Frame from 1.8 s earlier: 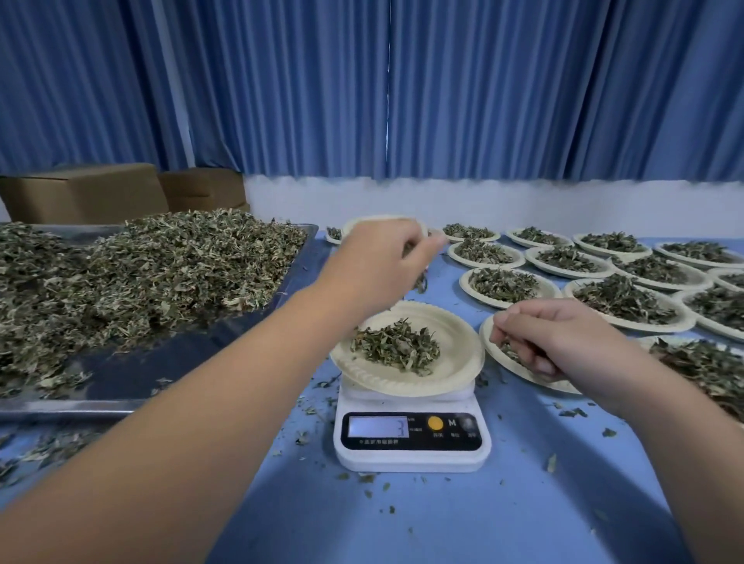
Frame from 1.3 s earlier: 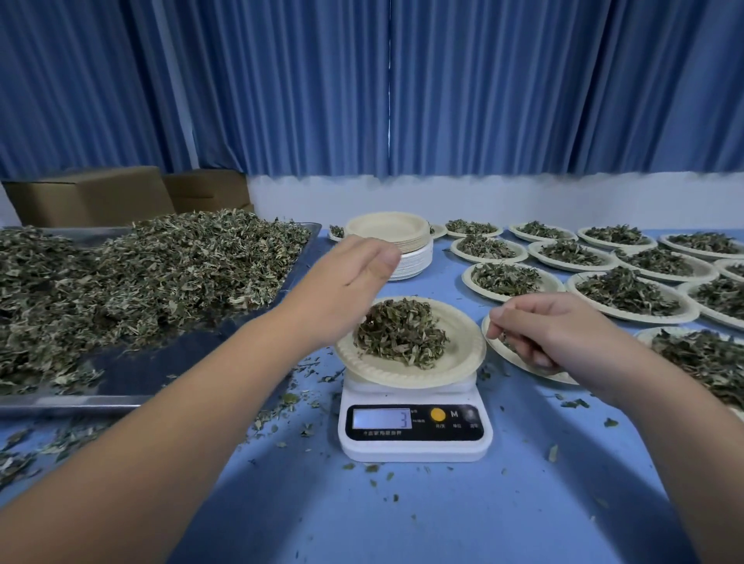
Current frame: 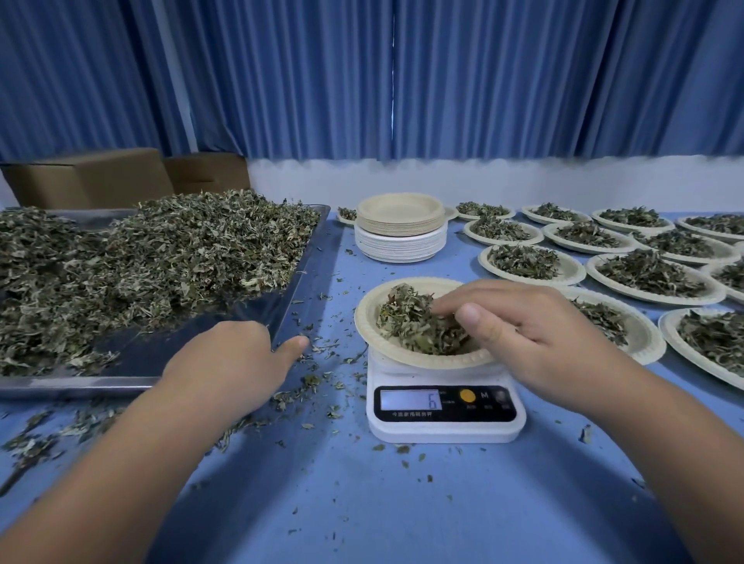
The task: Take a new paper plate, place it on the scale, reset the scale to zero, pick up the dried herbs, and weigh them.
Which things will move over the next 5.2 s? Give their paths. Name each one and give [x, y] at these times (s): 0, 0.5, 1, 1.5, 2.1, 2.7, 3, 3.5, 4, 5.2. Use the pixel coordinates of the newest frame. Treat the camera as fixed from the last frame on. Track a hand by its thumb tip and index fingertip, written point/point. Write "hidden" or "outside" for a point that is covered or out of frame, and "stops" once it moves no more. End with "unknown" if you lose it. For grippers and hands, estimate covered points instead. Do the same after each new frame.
handful of dried herbs: hidden hidden [231, 313] [234, 292] [389, 214] [451, 305] [451, 305] hidden hidden hidden
left hand: [303, 331]/[251, 372] [291, 317]/[239, 359] [272, 313]/[259, 314] [249, 285]/[239, 279] [407, 207]/[397, 246] [469, 244]/[461, 263] [374, 214]/[374, 252] [263, 294]/[244, 327] [267, 307]/[267, 318] [260, 297]/[266, 310]
right hand: [459, 303]/[438, 321] [507, 259]/[485, 291] [520, 257]/[502, 293] [517, 260]/[502, 298] [527, 254]/[512, 291] [541, 244]/[524, 284] [538, 248]/[523, 288] [516, 266]/[509, 304] [516, 275]/[509, 308] [522, 260]/[529, 331]

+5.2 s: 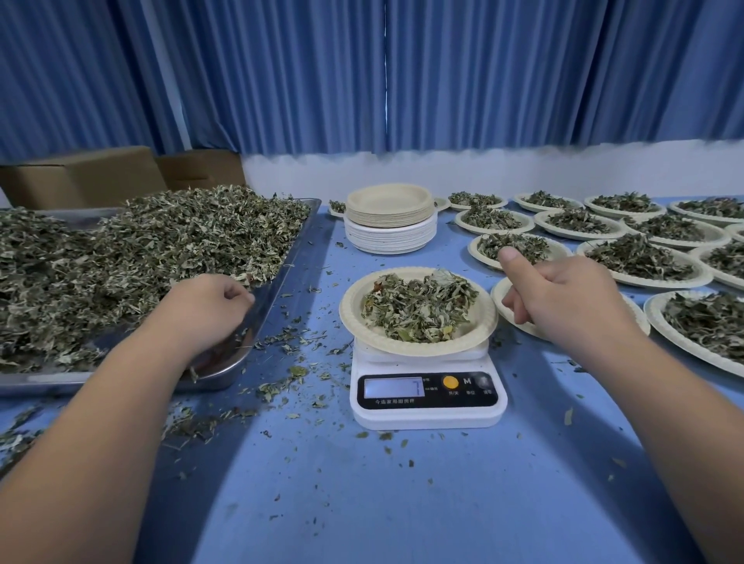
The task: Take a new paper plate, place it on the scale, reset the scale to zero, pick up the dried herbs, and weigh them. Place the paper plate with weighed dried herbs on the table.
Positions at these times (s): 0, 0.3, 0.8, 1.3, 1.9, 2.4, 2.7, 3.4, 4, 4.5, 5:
beige paper plate: [417, 310] [417, 310] [416, 311] [497, 296] [663, 242] [624, 269] [626, 268] [617, 271] [599, 268] stops
beige paper plate: [389, 199] [389, 199] [389, 199] [389, 199] [389, 199] [389, 199] [389, 199] [389, 199] [389, 199] [374, 198] [375, 193]
left hand: [246, 291]/[253, 304] [304, 254]/[320, 252] [345, 274]/[338, 266] [394, 258]/[407, 240] [540, 240]/[543, 228] [516, 249]/[523, 237] [524, 238]/[526, 234] [366, 224]/[382, 206] [271, 267]/[281, 271] [275, 280]/[264, 284] [279, 284]/[266, 284]
right hand: [503, 247]/[511, 317] [508, 264]/[510, 309] [489, 306]/[490, 322] [588, 307]/[590, 313] [739, 288]/[733, 276] [670, 294]/[675, 280] [659, 286]/[656, 283] [671, 281]/[672, 287] [462, 216]/[464, 226] [371, 204]/[371, 202] [379, 197]/[378, 206]

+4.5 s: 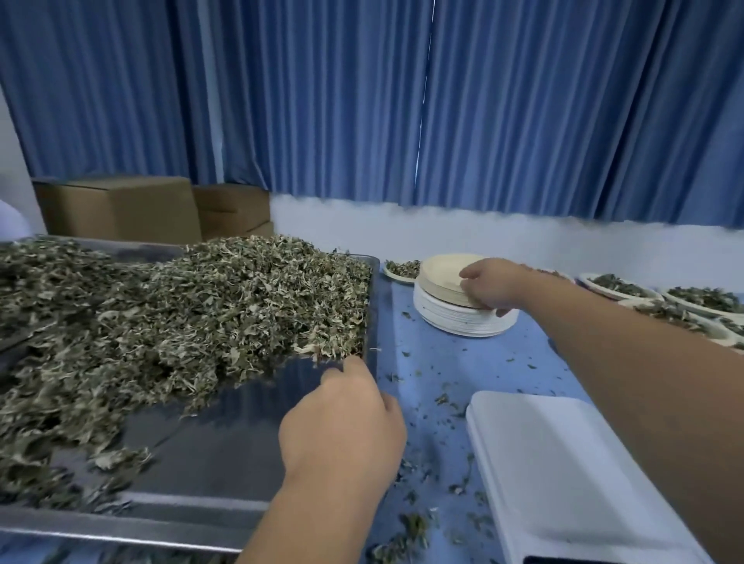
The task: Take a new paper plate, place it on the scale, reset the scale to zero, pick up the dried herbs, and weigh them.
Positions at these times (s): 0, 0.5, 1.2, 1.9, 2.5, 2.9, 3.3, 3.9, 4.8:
beige paper plate: [460, 272] [463, 267] [525, 332] [577, 445] [566, 435] stops
handful of dried herbs: hidden hidden hidden hidden hidden [310, 395] [309, 399] [310, 360] [581, 392]
left hand: [379, 378]/[361, 378] [382, 382]/[360, 377] [385, 381]/[363, 396] [374, 382]/[357, 403] [290, 365]/[271, 327] [309, 397]/[317, 385] [303, 385]/[311, 375] [329, 342]/[306, 357] [616, 364]/[586, 362]
right hand: [465, 281]/[459, 277] [473, 275]/[467, 282] [576, 401]/[553, 389] [654, 452]/[628, 469] [648, 413]/[619, 419] [643, 417]/[615, 430] [656, 413]/[639, 432] [656, 412]/[649, 439] [677, 393]/[663, 420]

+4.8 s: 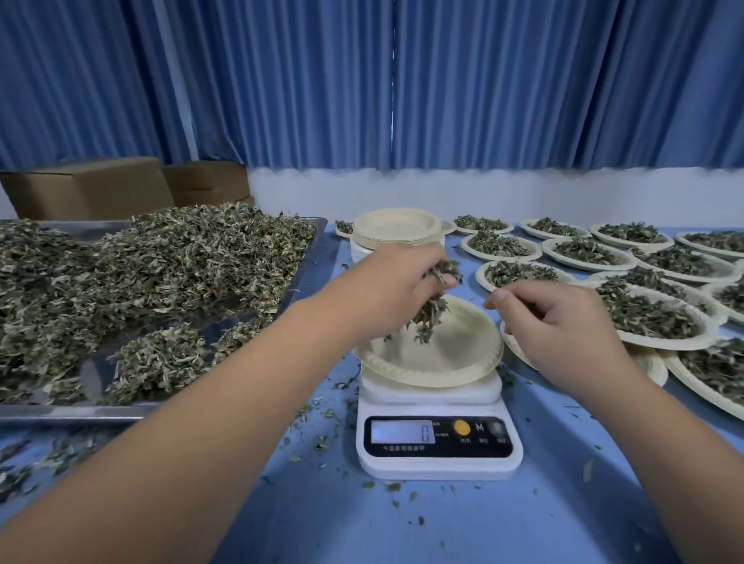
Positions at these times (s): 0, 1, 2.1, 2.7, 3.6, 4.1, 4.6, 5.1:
handful of dried herbs: [430, 302] [424, 326] [424, 326] [424, 326] [424, 326] hidden hidden hidden
handful of dried herbs: [160, 361] [160, 361] [247, 342] [247, 338] [360, 239] [422, 306] [416, 314] [416, 314]
left hand: [450, 276]/[436, 278] [381, 281]/[402, 275] [284, 343]/[264, 354] [268, 333]/[227, 362] [379, 205]/[375, 232] [461, 251]/[444, 276] [396, 245]/[404, 257] [279, 310]/[275, 306]
right hand: [497, 294]/[487, 317] [489, 297]/[480, 321] [487, 302]/[479, 326] [487, 302]/[480, 325] [489, 296]/[497, 323] [490, 294]/[496, 323] [491, 294]/[493, 324] [483, 300]/[490, 328]

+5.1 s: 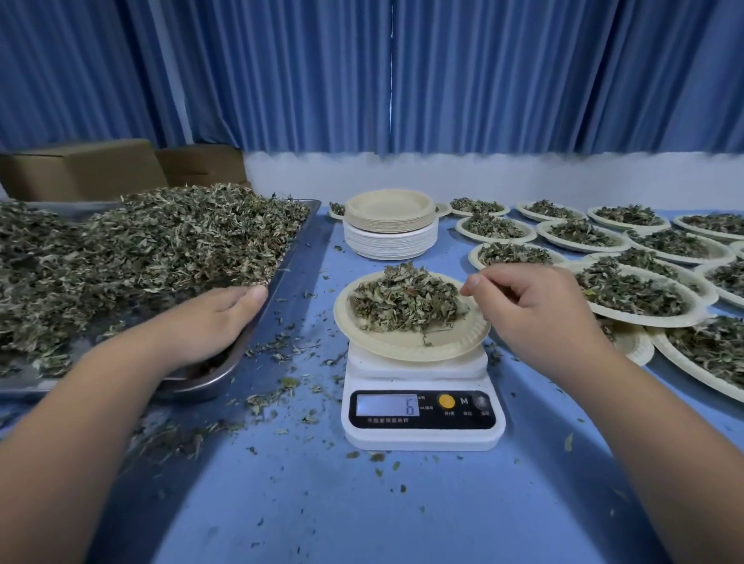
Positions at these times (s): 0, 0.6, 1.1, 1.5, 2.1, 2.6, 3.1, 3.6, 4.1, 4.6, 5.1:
handful of dried herbs: hidden hidden [212, 338] [205, 330] [194, 302] [215, 284] [303, 214] [451, 313] [451, 313] hidden hidden
left hand: [267, 286]/[265, 284] [268, 335]/[226, 371] [262, 334]/[243, 344] [244, 316]/[239, 340] [216, 294]/[225, 296] [236, 280]/[216, 300] [318, 229]/[301, 242] [483, 279]/[459, 248] [356, 225]/[361, 234] [227, 293]/[247, 285] [209, 308]/[238, 297]
right hand: [471, 276]/[478, 305] [477, 276]/[472, 303] [478, 276]/[472, 303] [478, 276]/[470, 302] [480, 274]/[480, 304] [478, 272]/[482, 302] [480, 269]/[481, 301] [487, 267]/[487, 296] [485, 267]/[489, 297] [480, 276]/[470, 301] [486, 275]/[481, 299]

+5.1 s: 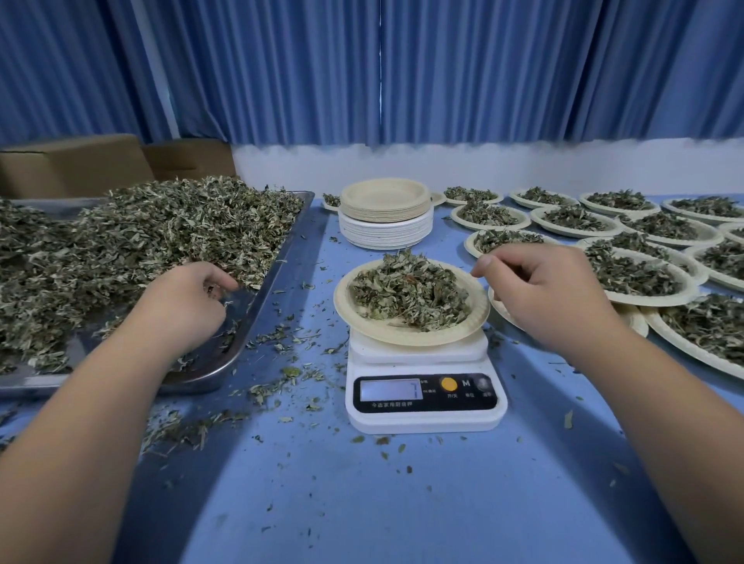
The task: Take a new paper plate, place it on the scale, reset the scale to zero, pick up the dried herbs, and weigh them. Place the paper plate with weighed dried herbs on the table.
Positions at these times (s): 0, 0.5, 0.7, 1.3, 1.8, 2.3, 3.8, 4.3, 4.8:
beige paper plate: [412, 301] [412, 301] [411, 302] [502, 288] outside outside hidden hidden hidden
left hand: [206, 301]/[235, 289] [334, 266]/[333, 246] [353, 273]/[340, 252] [410, 260]/[424, 248] outside outside [231, 254]/[248, 266] [222, 281]/[229, 297] [223, 278]/[233, 296]
right hand: [484, 259]/[479, 284] [490, 271]/[494, 303] [478, 283]/[484, 316] [603, 293]/[598, 299] outside outside [400, 226]/[398, 214] [376, 204]/[383, 209] [389, 199]/[397, 203]

